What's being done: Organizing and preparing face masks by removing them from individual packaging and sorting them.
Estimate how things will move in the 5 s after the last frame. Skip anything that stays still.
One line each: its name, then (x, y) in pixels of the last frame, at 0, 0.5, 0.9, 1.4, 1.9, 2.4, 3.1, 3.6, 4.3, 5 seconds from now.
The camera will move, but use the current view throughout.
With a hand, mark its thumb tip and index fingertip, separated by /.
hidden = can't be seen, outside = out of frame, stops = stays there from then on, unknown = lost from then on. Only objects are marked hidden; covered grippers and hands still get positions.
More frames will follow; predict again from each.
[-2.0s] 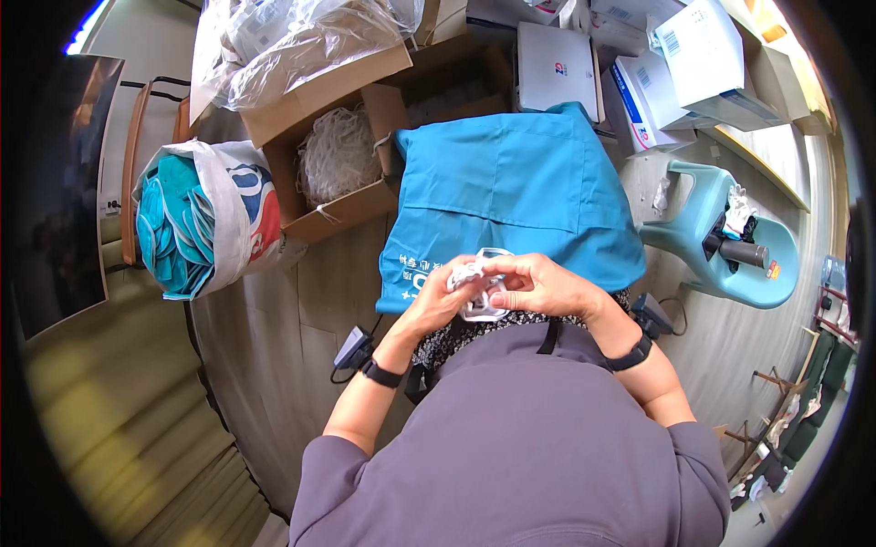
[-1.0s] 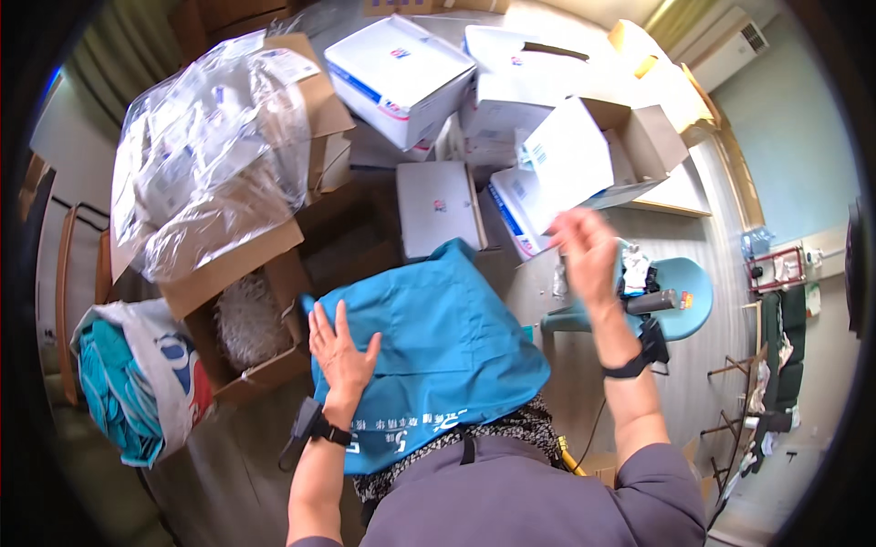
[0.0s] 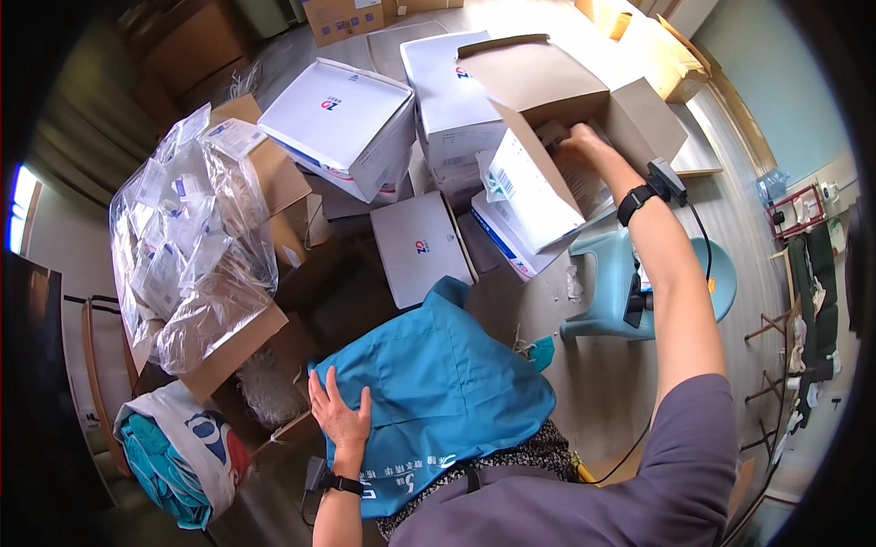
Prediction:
stack of packaged masks: (561, 144) (642, 128) (437, 409) (414, 454) (382, 463) stops
white mask packet: hidden hidden hidden (438, 435) (454, 447) (474, 455) (496, 461) (457, 457) (480, 476) (504, 465)
white mask packet: hidden hidden hidden hidden hidden (404, 425) (404, 425) (414, 422) (428, 419) (462, 453)
teal face mask: hidden hidden hidden hidden hidden hidden (494, 451) (419, 415) (370, 448) (396, 467)
left hand: (364, 392)/(330, 370) (368, 389)/(335, 366) (383, 392)/(384, 374) (420, 409)/(407, 405) (442, 421)/(426, 415) (474, 422)/(466, 425) (487, 530)/(478, 532) (435, 430)/(384, 401) (403, 400)/(388, 390) (449, 425)/(442, 426)
right hand: (554, 162)/(569, 146) (656, 106)/(669, 79) (493, 361)/(478, 350) (474, 427)/(473, 427) (451, 409)/(456, 399) (465, 419)/(473, 416) (487, 364)/(502, 368) (444, 406)/(451, 402) (474, 458)/(455, 457) (457, 409)/(462, 409)

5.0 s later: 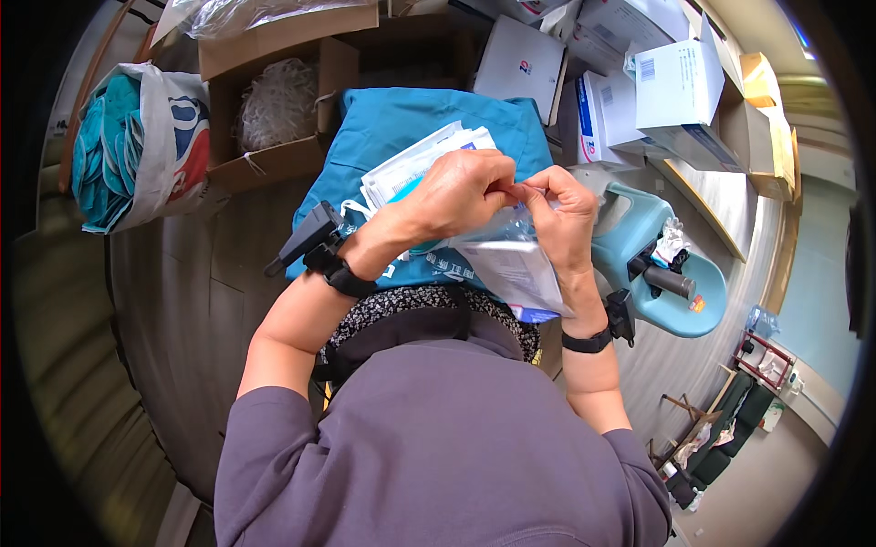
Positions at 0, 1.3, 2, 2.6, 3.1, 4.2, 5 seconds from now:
white mask packet: (523, 280) (524, 262) (559, 293) (579, 313) (536, 275) (527, 263) (528, 295)
white mask packet: (498, 232) (502, 213) (504, 226) (472, 281) (426, 277) (458, 271) (458, 267)
white mask packet: (427, 161) (427, 161) (427, 161) (470, 178) (491, 228) (432, 254) (398, 229)
teal face mask: (408, 212) (331, 239) (308, 206) (367, 179) (383, 196) (315, 209) (272, 181)
teal face mask: hidden (409, 207) (324, 200) (414, 204) (419, 219) (361, 256) (291, 171)
left hand: (505, 193)/(499, 189) (401, 265)/(416, 253) (300, 115)/(309, 108) (456, 154)/(455, 139) (488, 188)/(485, 182) (432, 221)/(430, 214) (304, 67)/(310, 70)
right hand: (519, 186)/(524, 189) (543, 169)/(543, 179) (536, 226)/(557, 230) (511, 200)/(521, 167) (494, 174)/(500, 181) (494, 175)/(504, 185) (475, 219)/(490, 210)

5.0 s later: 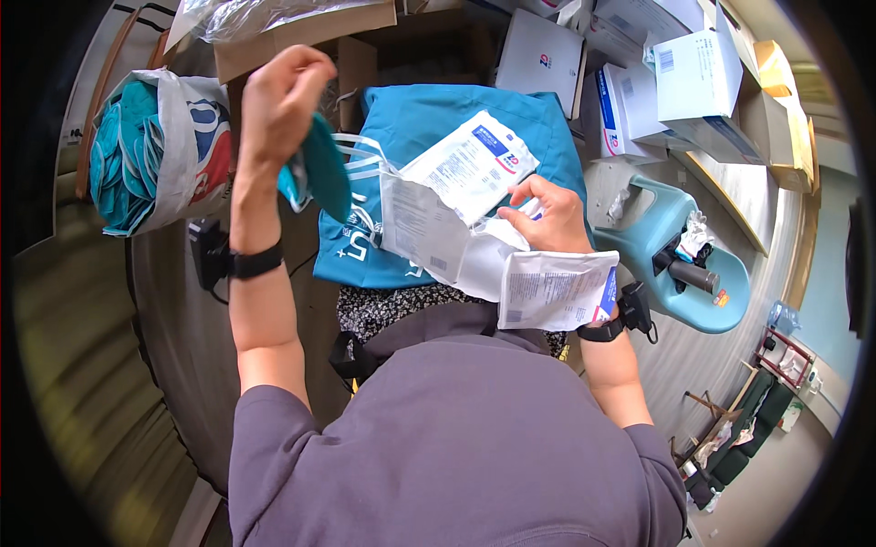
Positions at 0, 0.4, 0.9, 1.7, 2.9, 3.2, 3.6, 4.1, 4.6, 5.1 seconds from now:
white mask packet: (556, 290) (563, 331) (572, 322) (629, 262) (659, 237) (616, 206) (566, 209) (540, 113) outside hidden
white mask packet: (486, 263) (490, 280) (517, 274) hidden hidden hidden hidden hidden hidden hidden
white mask packet: (424, 226) (434, 267) (451, 278) hidden hidden hidden hidden hidden hidden hidden
white mask packet: (468, 167) (497, 167) (528, 146) (516, 233) (621, 135) (663, 126) (592, 124) (489, 100) outside hidden
teal face mask: (328, 167) (427, 189) (464, 197) (414, 308) (417, 213) hidden hidden hidden hidden hidden
teal face mask: hidden hidden hidden (567, 193) (461, 159) (465, 233) stops
clear plastic liner bag: (267, 15) (267, 15) (267, 15) (267, 15) (267, 15) (267, 15) (267, 15) (267, 15) (267, 15) outside
left hand: (323, 67)/(329, 70) (471, 151)/(454, 137) (502, 136)/(494, 134) (428, 258)/(425, 256) (436, 88)/(428, 89) (528, 236)/(535, 122) (556, 259)/(567, 121) (487, 116)/(492, 104) outside outside
right hand: (501, 214)/(516, 205) (490, 264)/(496, 230) (520, 216)/(532, 182) (604, 154)/(600, 169) (668, 181)/(660, 173) (627, 189)/(645, 152) (571, 152)/(563, 116) (514, 113)/(508, 106) (432, 52)/(460, 47) (393, 25)/(392, 27)

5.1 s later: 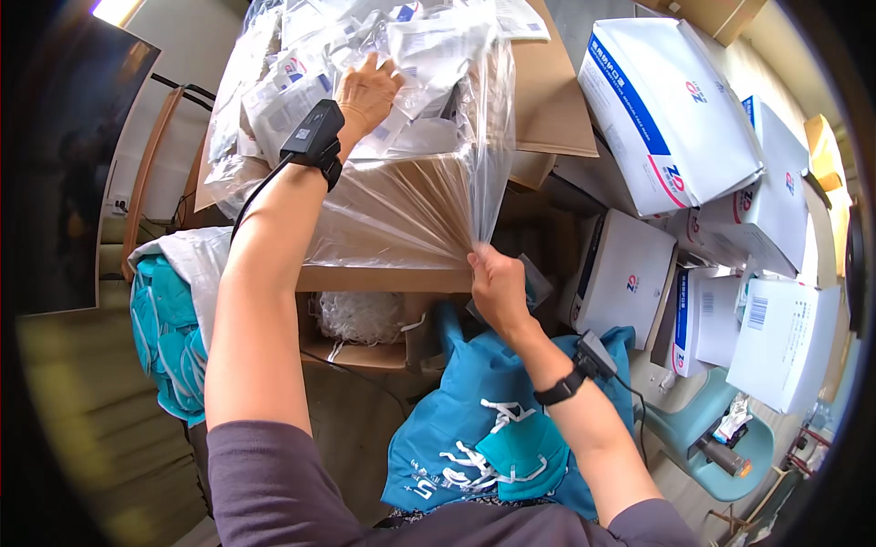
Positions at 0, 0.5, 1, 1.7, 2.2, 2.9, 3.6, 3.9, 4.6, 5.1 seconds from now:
white mask packet: (527, 282) (527, 282) (506, 299) (601, 340) (537, 520) (548, 512) (545, 508) (546, 513) (584, 458) (249, 207)
teal face mask: hidden (519, 267) (509, 301) (598, 338) hidden hidden hidden (529, 485) (511, 500) (497, 494)
clear plastic liner bag: (370, 130) (409, 154) (358, 404) stops
left hand: (384, 93)/(391, 84) (417, 143)/(407, 136) (418, 126)/(407, 96) (535, 401)/(533, 358) (567, 498)/(563, 487) outside/(548, 546) (537, 517)/(542, 512) (535, 526)/(543, 522) (535, 492)/(535, 474) (237, 146)/(259, 154)
right hand: (473, 255)/(472, 254) (473, 290)/(460, 259) (522, 269)/(534, 253) (645, 392)/(639, 378) (598, 484)/(609, 476) (636, 401)/(631, 407) (579, 491)/(579, 486) (575, 495)/(575, 492) (618, 459)/(612, 455) (599, 459)/(591, 445)

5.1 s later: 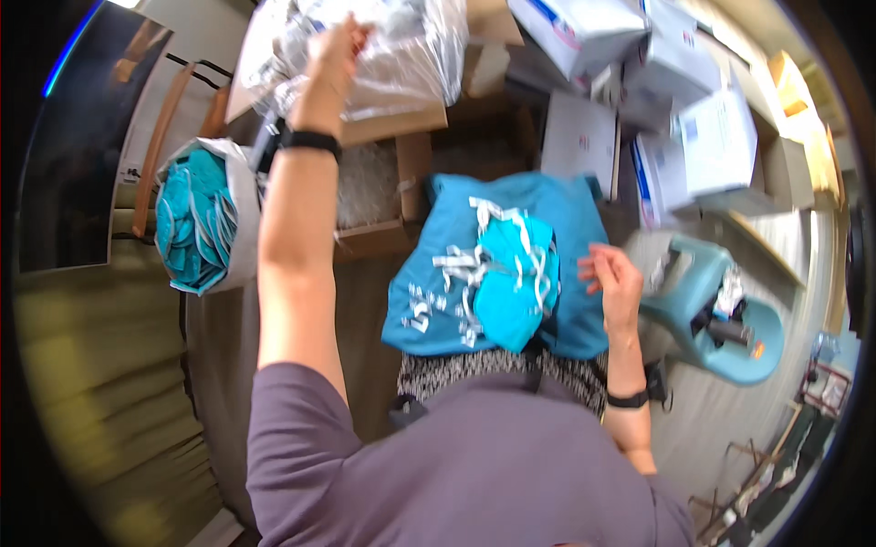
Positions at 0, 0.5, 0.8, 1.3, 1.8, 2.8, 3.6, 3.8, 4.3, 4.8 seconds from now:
teal face mask: (509, 305) (526, 308) (512, 309) (554, 288) (633, 262) (613, 279) (602, 282) (599, 293) (594, 324) (562, 340)
left hand: (351, 14)/(362, 21) (518, 274)/(511, 267) (496, 299)/(479, 279) (539, 267)/(535, 279) (600, 264)/(595, 250) (562, 247)/(567, 276) (583, 304)/(564, 331) (564, 321)/(540, 345) (519, 330)/(504, 346) (526, 280)/(533, 299)
right hand: (599, 253)/(590, 247) (547, 305)/(561, 304) (537, 313)/(542, 312) (564, 315)/(598, 276) (643, 269)/(638, 264) (644, 264)/(655, 248) (615, 271)/(624, 281) (627, 262)/(635, 274) (630, 259)/(634, 270) (603, 322)/(609, 323)

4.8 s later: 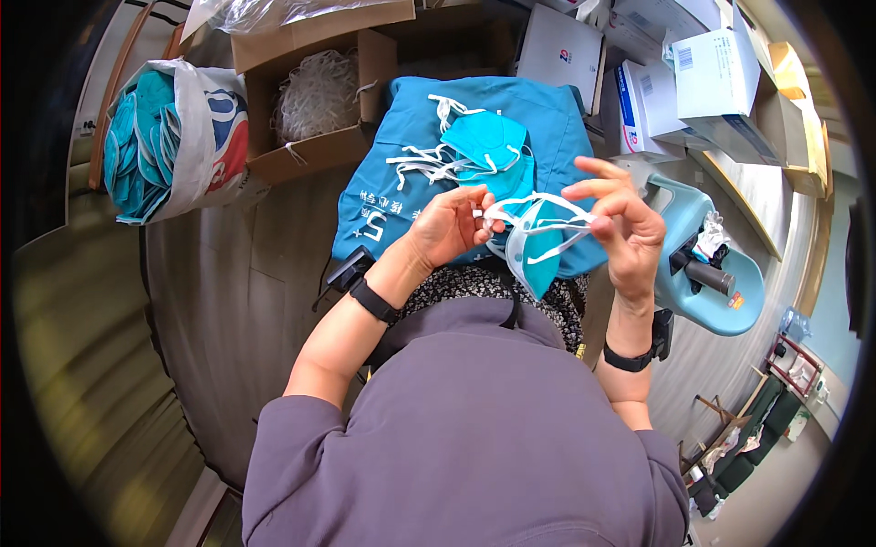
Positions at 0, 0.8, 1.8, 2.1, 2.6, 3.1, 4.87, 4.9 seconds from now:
teal face mask: (486, 141) (489, 134) (579, 103) (586, 93) (613, 92) (567, 150) (556, 180) (547, 179)
teal face mask: (535, 246) (538, 233) (578, 208) (574, 205) (580, 207) (590, 214) (573, 220) (567, 220)
left hand: (478, 183)/(489, 204) (480, 157)/(472, 167) (538, 134)/(527, 135) (559, 140)/(551, 137) (534, 188)/(535, 205) (523, 148)/(535, 167) (511, 231)/(501, 255) (512, 226)/(506, 252)
right hand: (586, 220)/(591, 223) (554, 206)/(555, 187) (621, 119)/(615, 145) (625, 109)/(627, 142) (645, 118)/(635, 129) (611, 133)/(621, 116) (599, 122)/(588, 131) (596, 125)/(583, 135)

